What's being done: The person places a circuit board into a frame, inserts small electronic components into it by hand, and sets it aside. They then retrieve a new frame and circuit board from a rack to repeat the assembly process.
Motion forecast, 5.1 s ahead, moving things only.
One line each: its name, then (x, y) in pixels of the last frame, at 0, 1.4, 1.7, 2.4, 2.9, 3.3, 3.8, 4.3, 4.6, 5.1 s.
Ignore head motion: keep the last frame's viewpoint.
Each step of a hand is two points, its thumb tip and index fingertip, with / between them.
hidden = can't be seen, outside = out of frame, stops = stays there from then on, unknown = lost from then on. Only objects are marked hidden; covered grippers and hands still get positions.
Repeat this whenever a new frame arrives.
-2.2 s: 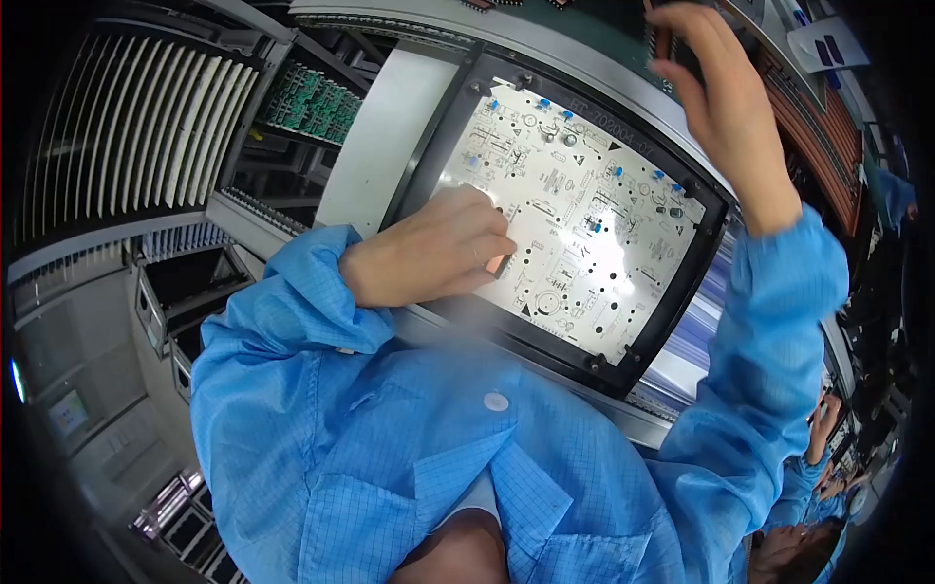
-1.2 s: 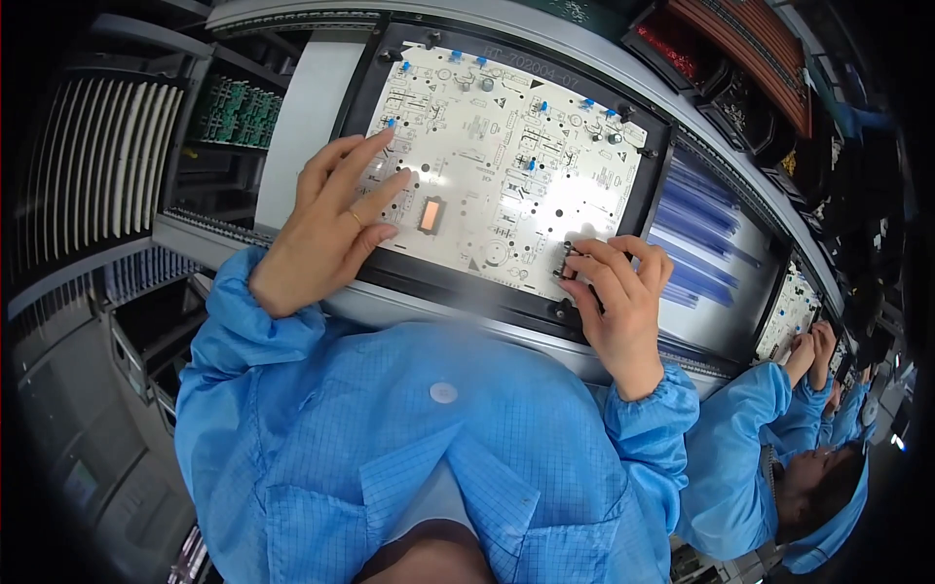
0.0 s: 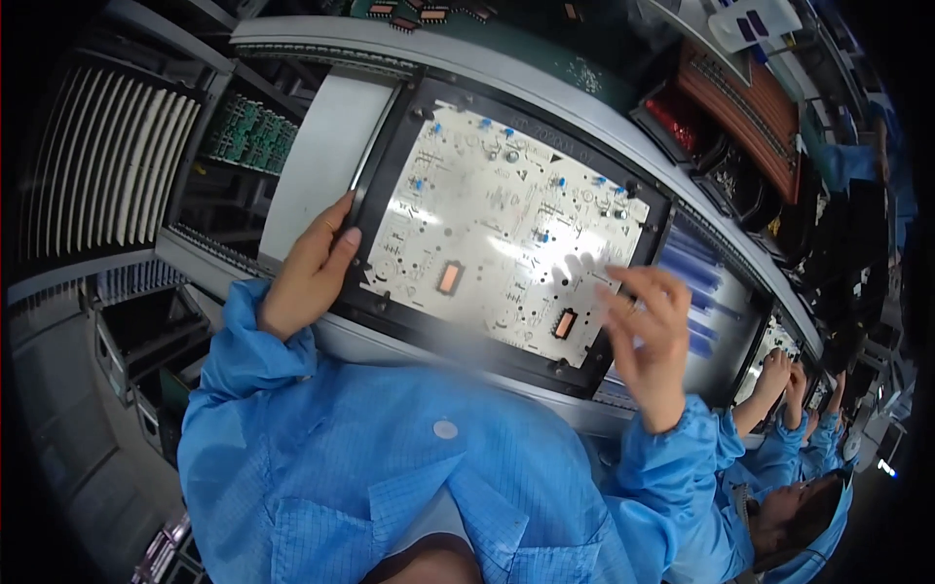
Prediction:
white circuit board in black carrier frame: (501, 234) (435, 203) (435, 203) (435, 203) (435, 203) (435, 203) (435, 203) (435, 203) (444, 209) (573, 262)
tiny wire-lead component: hidden hidden hidden hidden (538, 236) (549, 257) (534, 256) (541, 253) (565, 267) (633, 275)
left hand: (351, 233)/(355, 196) (411, 213)/(440, 198) (438, 216)/(470, 209) (463, 188)/(510, 179) (520, 237)/(545, 235) (538, 271)/(551, 259) (518, 270)/(531, 256) (384, 212)/(397, 190) (280, 177)/(284, 200) (375, 207)/(407, 212)
right hand: (608, 318)/(606, 294) (617, 70)/(610, 60) (616, 73)/(606, 61) (516, 209)/(507, 203) (551, 237)/(544, 223) (551, 253)/(566, 231) (542, 264)/(557, 238) (555, 264)/(576, 240) (580, 275)/(610, 255) (639, 278)/(666, 273)

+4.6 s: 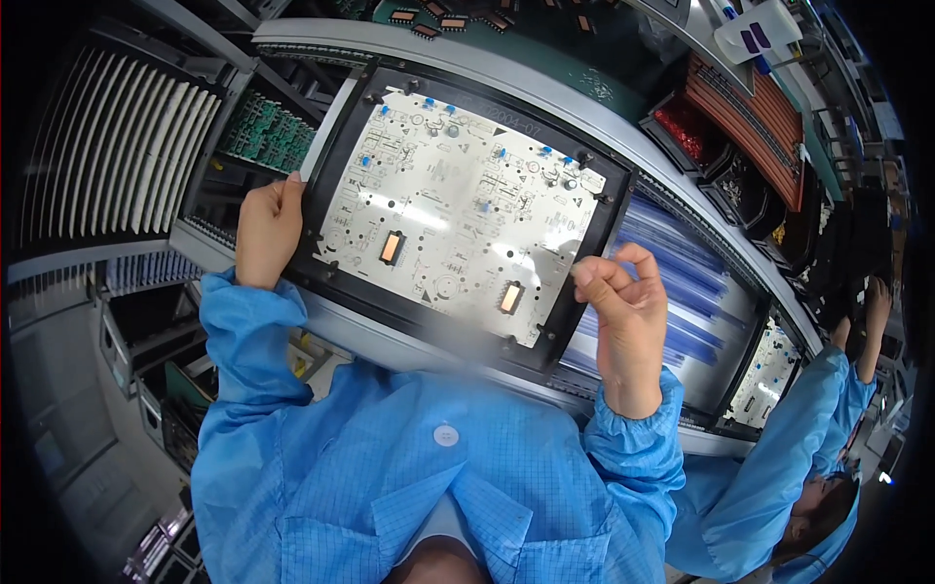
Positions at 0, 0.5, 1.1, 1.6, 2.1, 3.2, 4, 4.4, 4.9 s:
white circuit board in black carrier frame: (456, 213) (588, 257) stops
tiny wire-lead component: (573, 266) (638, 277) (644, 289) (643, 286) (644, 281) hidden hidden hidden hidden
tiny wire-lead component: hidden hidden hidden hidden hidden hidden hidden (594, 60) (630, 170)
left hand: (299, 173)/(301, 197) (393, 203)/(422, 211) (554, 50)/(566, 51) (546, 63)/(560, 65) (554, 50)/(569, 51) (577, 41)/(598, 49) (566, 33)/(598, 52) (576, 21)/(599, 41) (614, 73)/(624, 76)
right hand: (587, 273)/(616, 255) (644, 280)/(670, 275) (648, 288)/(675, 284) (646, 285)/(675, 283) (647, 326)/(648, 284) (680, 276)/(686, 238) (585, 68)/(584, 58) (600, 70)/(599, 66) (634, 176)/(617, 181)

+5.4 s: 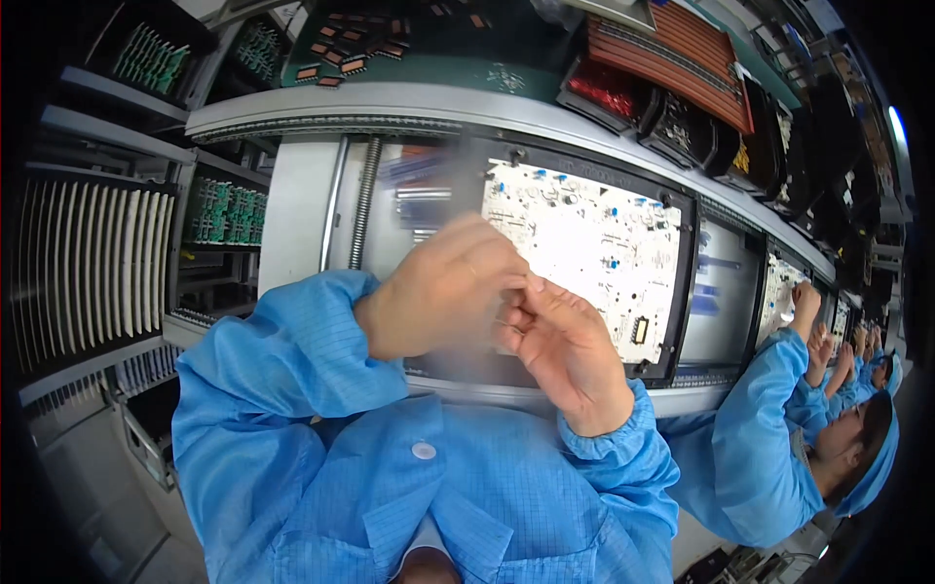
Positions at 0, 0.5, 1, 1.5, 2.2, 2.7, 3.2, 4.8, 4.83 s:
tiny wire-lead component: (527, 276) (518, 293) (564, 248) (573, 243) (574, 245) (587, 253) hidden hidden hidden
left hand: (511, 275)/(523, 270) (499, 295)/(510, 288) (424, 302)/(453, 252) (400, 281)/(434, 236) (406, 283)/(436, 240) (404, 283)/(436, 242) (402, 269)/(436, 233) (671, 61)/(674, 52) (671, 60)/(673, 51)
right hand: (541, 281)/(516, 282) (530, 294)/(500, 296) (566, 253)/(565, 261) (571, 246)/(576, 256) (572, 247)/(579, 260) (592, 272)/(590, 257) (661, 289)/(664, 259) (648, 122)/(651, 118) (647, 121)/(650, 117)

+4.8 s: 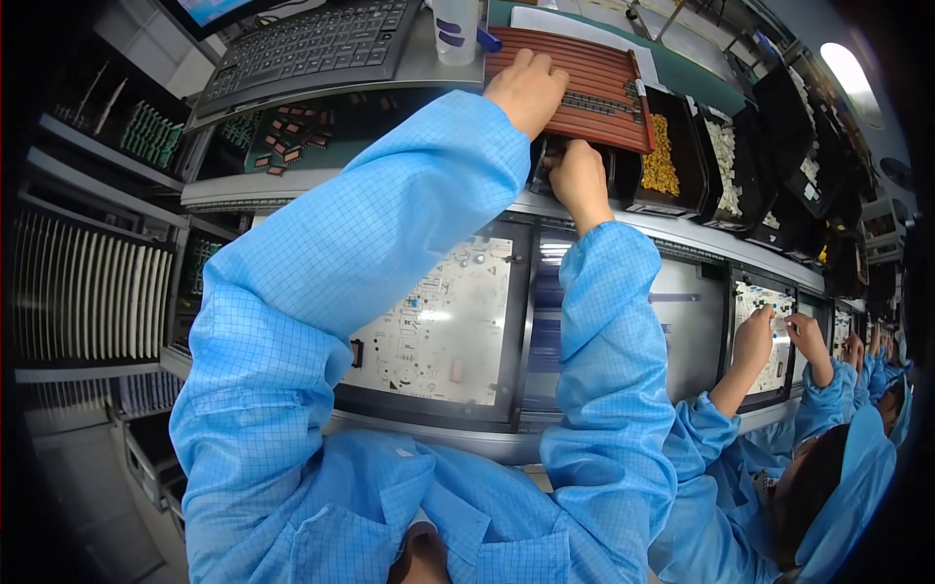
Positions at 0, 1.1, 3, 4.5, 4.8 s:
left hand: (552, 96)/(553, 86) (444, 331)/(449, 315) (463, 274)/(471, 258) (467, 275)/(477, 266) (468, 278)/(480, 266)
right hand: (554, 164)/(559, 160) (559, 149)/(569, 152) (772, 252)/(778, 200) (674, 357)/(668, 349) (671, 354)/(664, 345)

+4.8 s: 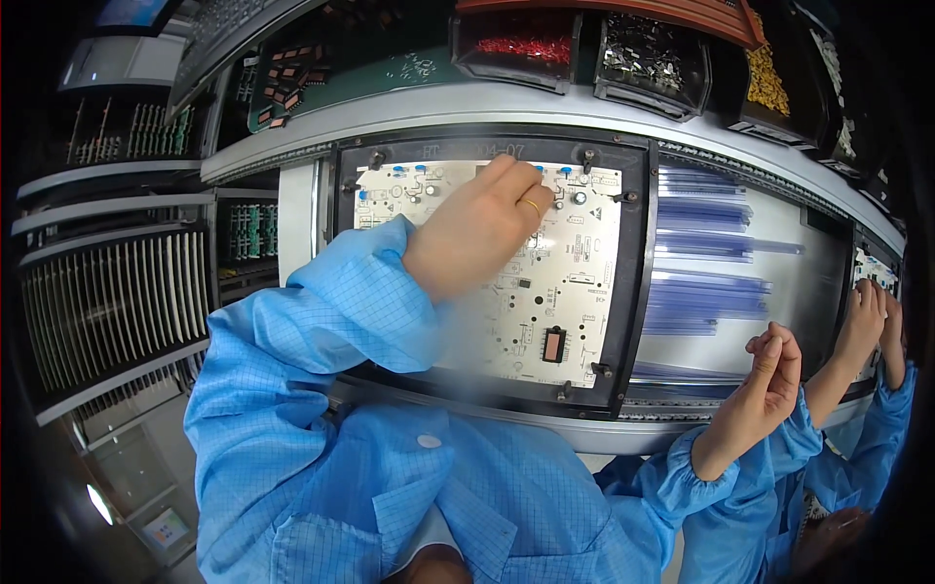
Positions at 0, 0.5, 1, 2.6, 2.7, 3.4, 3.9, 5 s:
small black capacitor: (524, 283) (524, 283) hidden (376, 278) (376, 278) (383, 270) (445, 212) (454, 198)
left hand: (528, 218)/(542, 201) (534, 226)/(541, 214) (528, 293)/(539, 272) (367, 292)/(365, 274) (368, 291)/(365, 273) (375, 283)/(373, 263) (435, 228)/(434, 206) (441, 207)/(441, 188)
right hand: (777, 339)/(770, 323) (774, 330)/(774, 315) (665, 297)/(661, 284) (642, 256)/(649, 236) (644, 256)/(650, 235) (658, 265)/(652, 249) (671, 291)/(647, 256) (744, 296)/(741, 260)

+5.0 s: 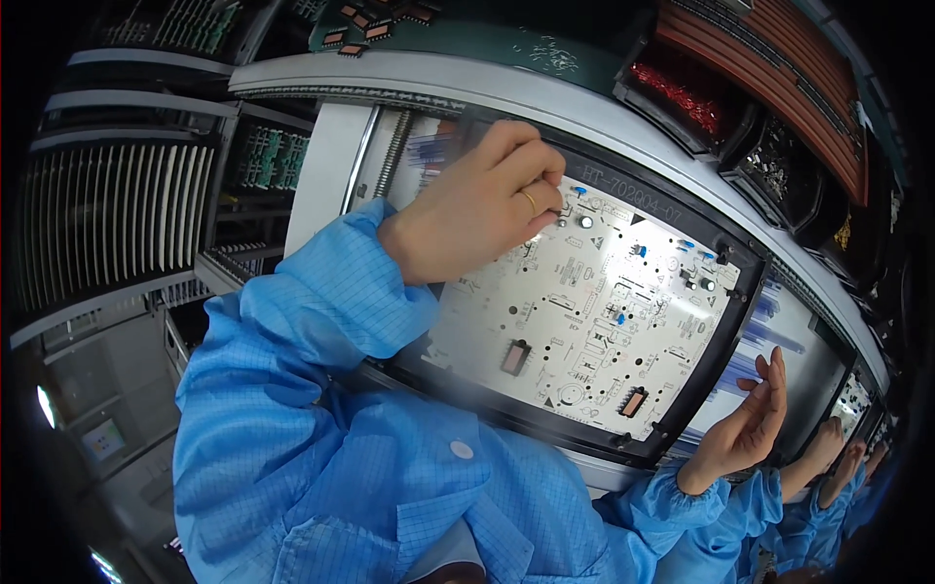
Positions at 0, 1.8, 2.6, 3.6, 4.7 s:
left hand: (541, 220)/(554, 203) (557, 227)/(572, 215) (557, 227)/(573, 209) (369, 271)/(402, 248) (546, 324)/(585, 348)

